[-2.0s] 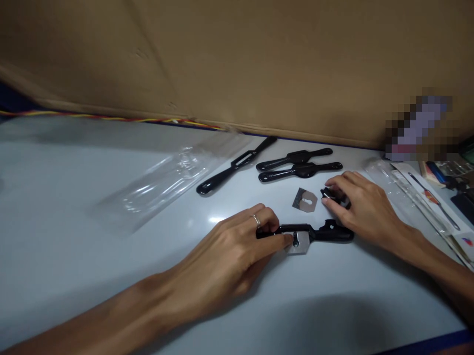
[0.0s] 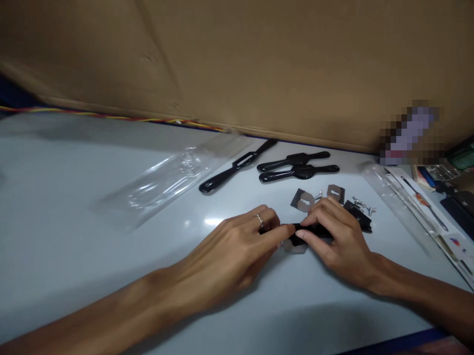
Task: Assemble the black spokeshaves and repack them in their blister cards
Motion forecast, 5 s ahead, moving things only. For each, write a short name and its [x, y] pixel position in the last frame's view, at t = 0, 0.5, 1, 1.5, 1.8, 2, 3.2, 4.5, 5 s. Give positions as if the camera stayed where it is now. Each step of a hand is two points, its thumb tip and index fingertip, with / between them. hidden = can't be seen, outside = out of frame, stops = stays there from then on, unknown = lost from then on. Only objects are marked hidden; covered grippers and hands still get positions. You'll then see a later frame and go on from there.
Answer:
left hand: [270, 237]/[292, 240] [273, 236]/[290, 233] [274, 236]/[290, 234] [272, 237]/[293, 235] [274, 237]/[290, 238] [276, 237]/[292, 236] [288, 243]/[294, 231] [283, 241]/[299, 240] [274, 237]/[302, 240]
right hand: [299, 227]/[304, 232] [317, 223]/[305, 230] [311, 247]/[295, 232] [312, 240]/[304, 235] [304, 251]/[296, 249] [301, 250]/[297, 246] [300, 244]/[300, 242] [331, 190]/[327, 194] [332, 207]/[333, 213]

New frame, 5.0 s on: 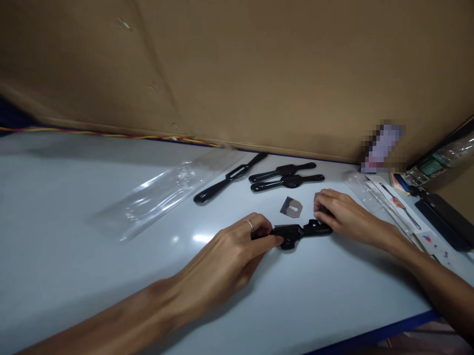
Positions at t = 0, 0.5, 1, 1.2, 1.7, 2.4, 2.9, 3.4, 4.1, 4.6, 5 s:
small silver thumbscrew: [311, 214] [306, 219] [290, 238] stops
left hand: [263, 241]/[289, 243] [262, 243]/[286, 247] [262, 246]/[283, 250] [262, 245]/[284, 247] [264, 244]/[285, 232] [263, 241]/[283, 236] [265, 241]/[282, 235] [265, 242]/[283, 235] [265, 241]/[281, 240] [264, 241]/[283, 235] [263, 240]/[280, 238]
right hand: [317, 212]/[319, 218] [302, 221]/[306, 221] [289, 238]/[290, 243] [289, 239]/[288, 247] [287, 243]/[283, 249] [285, 242]/[292, 244] [300, 228]/[313, 252] [299, 234]/[301, 252] [299, 226]/[312, 251] [308, 237]/[303, 253] [303, 242]/[287, 244]

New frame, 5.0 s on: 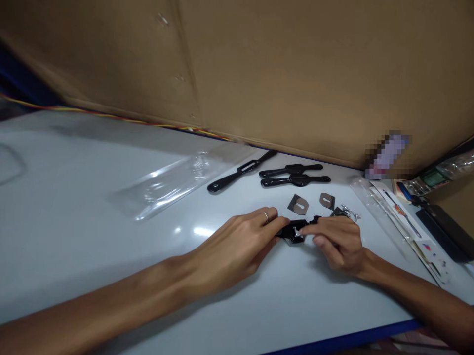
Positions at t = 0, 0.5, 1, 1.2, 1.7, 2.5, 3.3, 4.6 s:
right hand: [312, 235]/[296, 237] [308, 232]/[306, 246] [306, 230]/[295, 233] [306, 228]/[303, 240] [302, 241]/[293, 238] [305, 229]/[305, 243] [303, 242]/[301, 249] [300, 235]/[290, 229]

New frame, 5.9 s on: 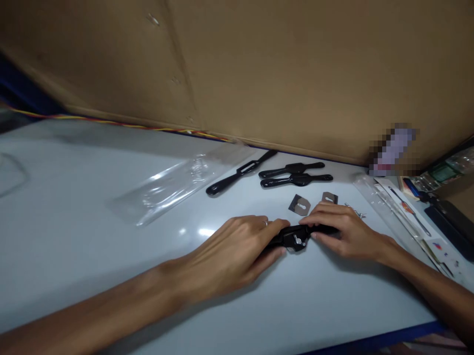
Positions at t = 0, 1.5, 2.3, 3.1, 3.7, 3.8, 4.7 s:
black spokeshave body: [296, 234] [297, 230] [293, 223] [284, 236] [284, 233] [283, 229] [353, 184]
black blade cap: [295, 239] [294, 235] [292, 226] [283, 239] [283, 236] [282, 232] [352, 185]
small silver thumbscrew: [298, 240] [295, 241] [291, 233] [285, 243] [285, 240] [284, 236] [352, 185]
left hand: [282, 245]/[287, 234] [279, 238]/[290, 218] [279, 226]/[267, 232] [284, 255]/[257, 239] [282, 248]/[259, 239] [280, 242]/[258, 236] [278, 223]/[264, 236]
right hand: [311, 232]/[297, 228] [303, 240]/[301, 221] [300, 229]/[303, 226] [297, 245]/[298, 241] [296, 240]/[299, 236] [296, 238]/[299, 232] [364, 196]/[363, 192]

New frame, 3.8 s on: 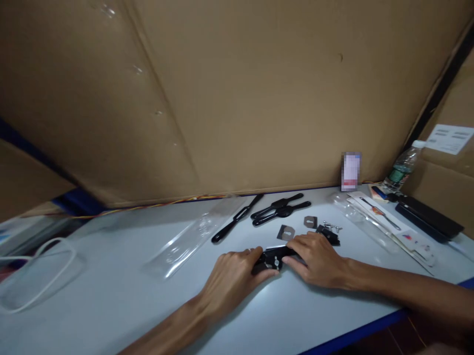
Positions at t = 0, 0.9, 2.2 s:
black spokeshave body: [275, 255] [329, 202] [323, 204]
black blade cap: [274, 258] [328, 203] [323, 205]
small silver thumbscrew: [276, 261] [328, 203] [323, 205]
left hand: [275, 268]/[256, 267] [266, 250]/[260, 265] [262, 235]/[261, 232]
right hand: [284, 259]/[288, 254] [340, 210]/[339, 206] [330, 211]/[331, 217]

